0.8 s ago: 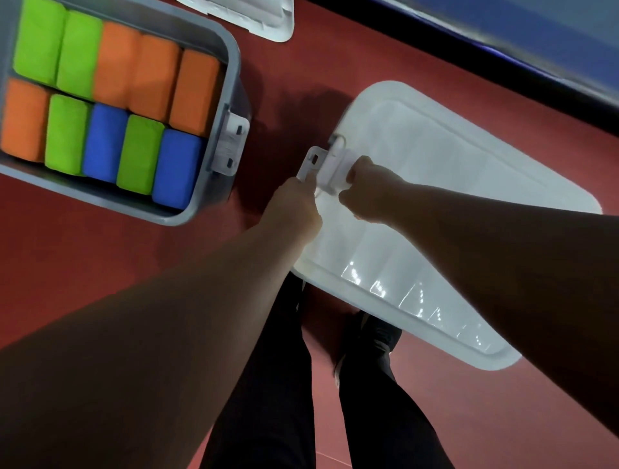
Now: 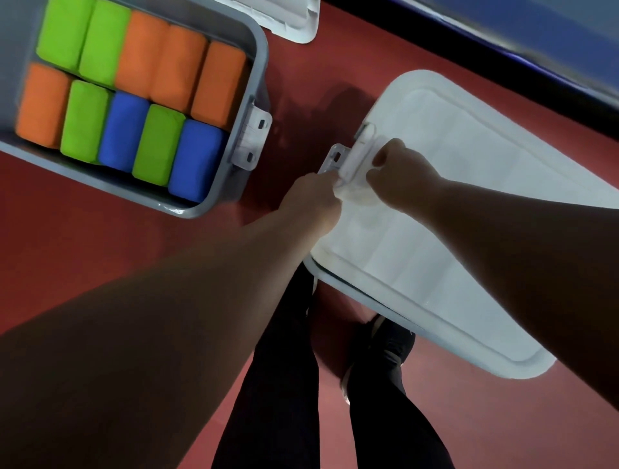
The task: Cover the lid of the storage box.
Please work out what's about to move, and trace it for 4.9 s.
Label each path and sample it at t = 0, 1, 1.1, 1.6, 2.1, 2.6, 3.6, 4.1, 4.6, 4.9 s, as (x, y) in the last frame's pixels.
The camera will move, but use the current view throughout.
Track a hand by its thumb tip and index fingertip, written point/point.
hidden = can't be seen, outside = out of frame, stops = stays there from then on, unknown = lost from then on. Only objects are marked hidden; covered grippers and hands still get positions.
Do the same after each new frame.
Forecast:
white plastic box lid: (464, 222) (456, 232) (455, 233) (465, 237) (465, 239) (465, 239) (450, 227) (452, 249) stops
left hand: (333, 195)/(343, 176) (342, 178)/(312, 160) (350, 174)/(325, 171) (344, 170)/(328, 174) (515, 211)/(522, 200) (560, 254)/(579, 242) (536, 262)/(574, 244) (489, 198)/(489, 185) outside outside
right hand: (376, 168)/(383, 156) (373, 190)/(366, 194) (375, 191)/(368, 195) (419, 190)/(410, 194) (614, 224)/(595, 222) (595, 292)/(596, 305) (593, 291)/(583, 297) (597, 259)/(589, 252) outside/(531, 27) outside

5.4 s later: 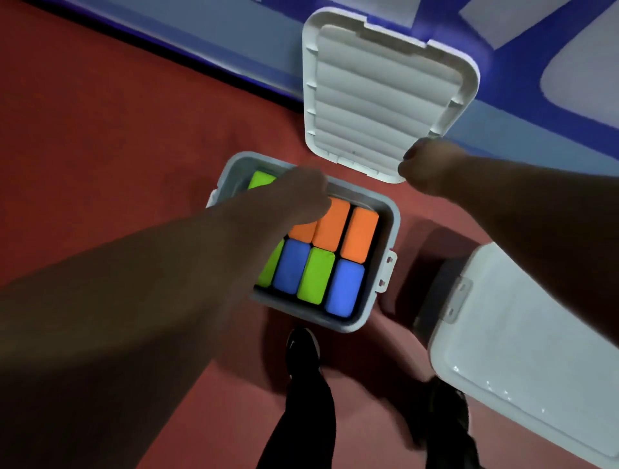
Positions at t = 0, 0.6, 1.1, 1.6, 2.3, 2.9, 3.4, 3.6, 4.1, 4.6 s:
white plastic box lid: (382, 97) (378, 90) (280, 133) (278, 211) (277, 236) (281, 233) (290, 234) (299, 234) (293, 233) (294, 233)
left hand: (318, 198)/(317, 202) (350, 110)/(338, 136) (309, 129)/(304, 149) (200, 214)/(204, 212) (198, 225)/(204, 220) (217, 215)/(204, 207) (216, 215)/(210, 210) (209, 214)/(208, 212) (304, 228)/(316, 208) (318, 240)/(339, 215)
right hand: (405, 169)/(408, 170) (444, 99)/(459, 70) (297, 172)/(316, 164) (250, 193)/(253, 198) (246, 202)/(254, 199) (248, 200)/(260, 191) (253, 206)/(258, 201) (273, 208)/(274, 204) (367, 237)/(385, 225) (365, 258)/(379, 273)

